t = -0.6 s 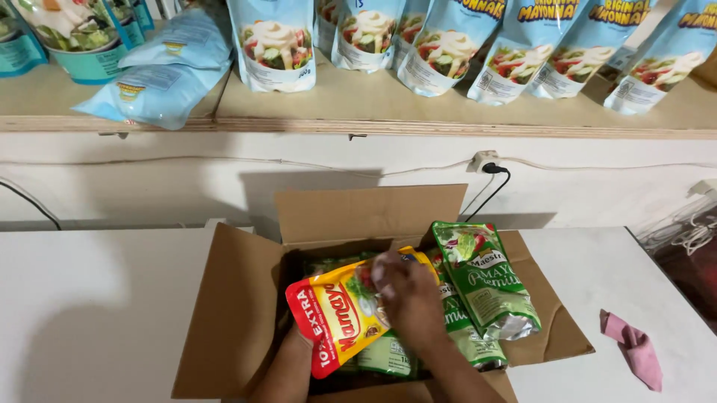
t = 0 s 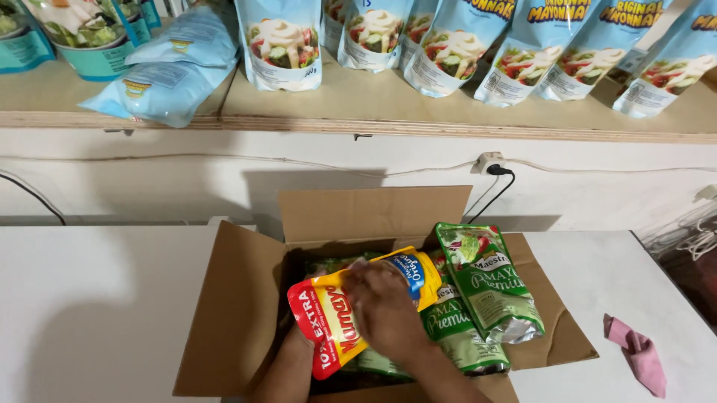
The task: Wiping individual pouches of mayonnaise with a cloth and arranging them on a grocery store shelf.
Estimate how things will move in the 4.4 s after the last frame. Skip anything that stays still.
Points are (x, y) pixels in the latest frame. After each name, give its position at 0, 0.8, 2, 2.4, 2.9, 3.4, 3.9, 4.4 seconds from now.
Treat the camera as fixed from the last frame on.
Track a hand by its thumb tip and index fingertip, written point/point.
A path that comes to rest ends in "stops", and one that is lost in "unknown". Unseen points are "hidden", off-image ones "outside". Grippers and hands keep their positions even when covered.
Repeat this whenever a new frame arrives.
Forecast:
yellow Mamayo mayonnaise pouch: (356, 308) (366, 274) (339, 266) (334, 279) (323, 272) (334, 287) (343, 287) (423, 270)
small pale pink wiping cloth: (361, 269) (442, 265) (426, 268) (407, 258) (382, 242) (340, 247) (399, 296) hidden
left hand: (271, 327)/(312, 330) (305, 269)/(355, 268) (326, 270)/(324, 253) (302, 265)/(321, 252) (267, 274)/(305, 248) (272, 270)/(314, 245) (272, 278)/(311, 252) (384, 276)/(374, 248)
right hand: (353, 299)/(345, 280) (425, 262)/(428, 264) (403, 274)/(417, 273) (403, 273)/(411, 259) (375, 271)/(379, 245) (348, 259)/(336, 229) (409, 309)/(407, 287) (432, 273)/(426, 257)

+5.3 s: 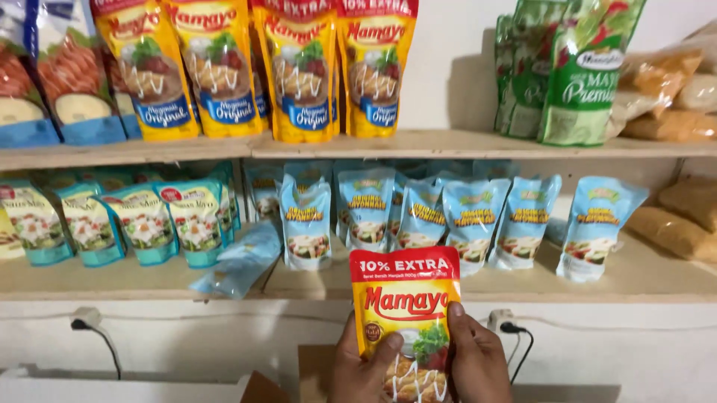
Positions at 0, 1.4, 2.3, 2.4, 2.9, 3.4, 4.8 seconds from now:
yellow Mamayo mayonnaise pouch: (408, 330) (385, 63) (371, 57) (370, 56) (369, 53) (368, 43) hidden
small pale pink wiping cloth: hidden hidden hidden hidden hidden (394, 231) outside
left hand: (396, 333)/(385, 298) (366, 6)/outside (372, 122)/(339, 48) (368, 122)/(338, 51) (367, 126)/(344, 57) (382, 234)/(382, 211) outside
right hand: (459, 304)/(430, 312) (427, 24)/(408, 50) (383, 126)/(394, 68) (380, 125)/(389, 65) (380, 131)/(387, 112) (388, 233)/(392, 212) outside

